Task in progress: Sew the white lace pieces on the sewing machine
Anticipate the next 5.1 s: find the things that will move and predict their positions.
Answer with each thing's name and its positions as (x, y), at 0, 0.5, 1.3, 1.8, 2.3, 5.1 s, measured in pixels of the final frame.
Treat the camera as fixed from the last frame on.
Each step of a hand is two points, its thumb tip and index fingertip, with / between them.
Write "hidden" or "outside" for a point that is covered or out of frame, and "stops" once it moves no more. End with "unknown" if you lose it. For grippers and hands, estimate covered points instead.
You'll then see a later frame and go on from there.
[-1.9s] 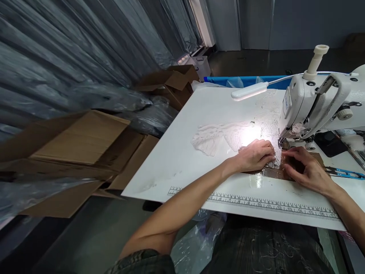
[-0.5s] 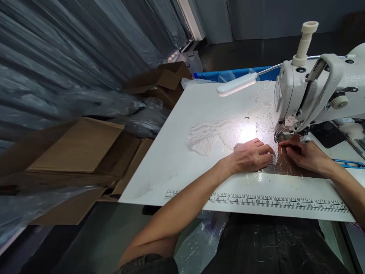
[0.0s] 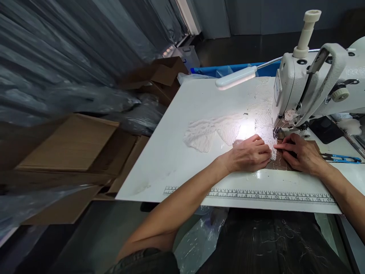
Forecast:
white lace piece: (265, 139) (264, 136) (261, 131) (260, 127) (258, 124) (257, 122)
left hand: (270, 158)/(267, 159) (268, 163)/(264, 159) (268, 158)/(268, 150) (269, 154)/(270, 145) (270, 152)/(272, 139) (193, 123)/(192, 126)
right hand: (283, 151)/(274, 146) (282, 152)/(272, 149) (280, 148)/(272, 142) (281, 149)/(273, 143) (286, 144)/(279, 142) unknown

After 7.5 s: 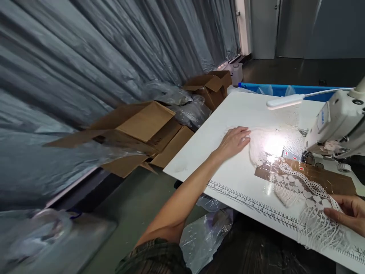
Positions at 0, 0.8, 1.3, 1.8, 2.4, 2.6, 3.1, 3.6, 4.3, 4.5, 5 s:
white lace piece: (305, 199) (313, 195) (314, 181) (290, 180) (284, 177) (282, 175) (280, 174) stops
left hand: (246, 139)/(251, 134) (287, 174)/(282, 176) (293, 181)/(297, 178) (295, 182)/(287, 159) (279, 171)/(279, 157) (278, 167)/(279, 155) (279, 166)/(278, 156) (277, 166)/(277, 154) (277, 166)/(276, 155) (277, 166)/(277, 157) (274, 164)/(276, 155)
right hand: (318, 216)/(325, 217) (331, 190)/(329, 195) (322, 176)/(334, 183) (300, 171)/(294, 167) (304, 177)/(294, 166) (301, 174)/(293, 166) (304, 179)/(293, 171) (303, 178)/(293, 168) (310, 178)/(297, 167) (307, 179)/(293, 170) (310, 177)/(297, 165)

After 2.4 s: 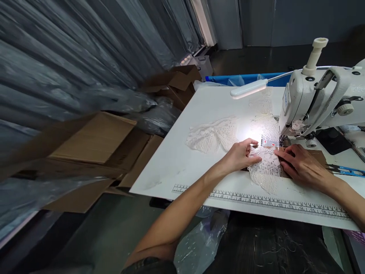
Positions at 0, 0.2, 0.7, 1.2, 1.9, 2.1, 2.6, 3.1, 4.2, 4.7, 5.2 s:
white lace piece: (265, 165) (263, 164) (262, 163) (261, 162) (261, 162) (261, 162) (261, 162) (260, 162) (262, 162) (267, 159) (268, 157)
left hand: (260, 160)/(258, 146) (258, 157)/(258, 145) (259, 155)/(257, 146) (257, 156)/(256, 144) (257, 156)/(255, 146) (257, 156)/(256, 147) (254, 154)/(255, 146) (254, 155)/(254, 145) (271, 159)/(270, 154) (277, 156)/(273, 147) (277, 155)/(276, 145)
right hand: (282, 160)/(273, 152) (280, 158)/(272, 152) (283, 163)/(273, 158) (282, 161)/(273, 154) (288, 160)/(276, 152) (285, 162)/(273, 156) (287, 159)/(275, 151) (282, 167)/(271, 163) (281, 167)/(272, 163) (285, 164)/(276, 158) (286, 162)/(278, 156)

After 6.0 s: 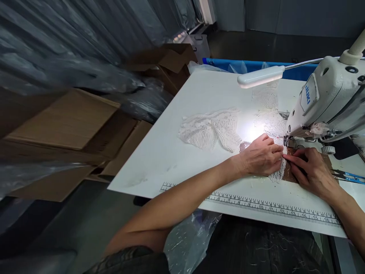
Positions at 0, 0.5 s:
left hand: (282, 160)/(274, 158) (282, 155)/(276, 149)
right hand: (292, 163)/(283, 157) (290, 159)/(283, 149)

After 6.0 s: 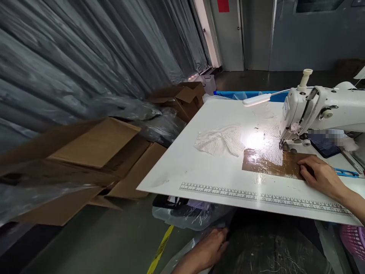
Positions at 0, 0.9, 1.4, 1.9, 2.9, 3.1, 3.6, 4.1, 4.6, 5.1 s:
white lace piece: (269, 151) (270, 146) (271, 144) (271, 144) (271, 146) (271, 145) (270, 146) (269, 142) (268, 141) (268, 139)
left hand: (236, 243)/(236, 236) (277, 161)/(275, 159) (277, 153)/(274, 157) (277, 151)/(275, 155) (276, 159)/(276, 162) (276, 159)/(276, 162) (278, 166)/(275, 164) (277, 163)/(276, 162) (276, 162)/(276, 157) (275, 160)/(277, 154)
right hand: (301, 165)/(297, 165) (289, 154)/(281, 152) (280, 161)/(280, 159) (284, 162)/(274, 159) (288, 156)/(279, 152) (287, 158)/(278, 156) (287, 160)/(277, 158) (286, 159)/(277, 155) stops

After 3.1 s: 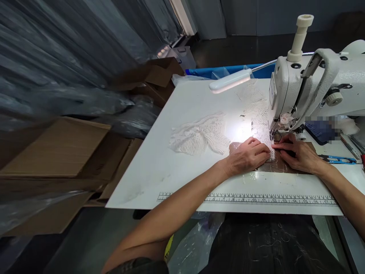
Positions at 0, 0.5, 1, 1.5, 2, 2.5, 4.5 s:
white lace piece: (261, 138) (260, 138) (259, 134) (258, 132) (257, 129) (256, 127) hidden
left hand: (267, 155)/(268, 157) (270, 163)/(266, 159) (268, 159)/(267, 156) (267, 158)/(267, 150) (266, 155)/(268, 146) (267, 155)/(270, 141) (175, 127)/(177, 126)
right hand: (280, 151)/(270, 148) (280, 154)/(269, 152) (278, 152)/(269, 147) (278, 150)/(269, 144) (278, 150)/(270, 144) (284, 142)/(281, 144) unknown

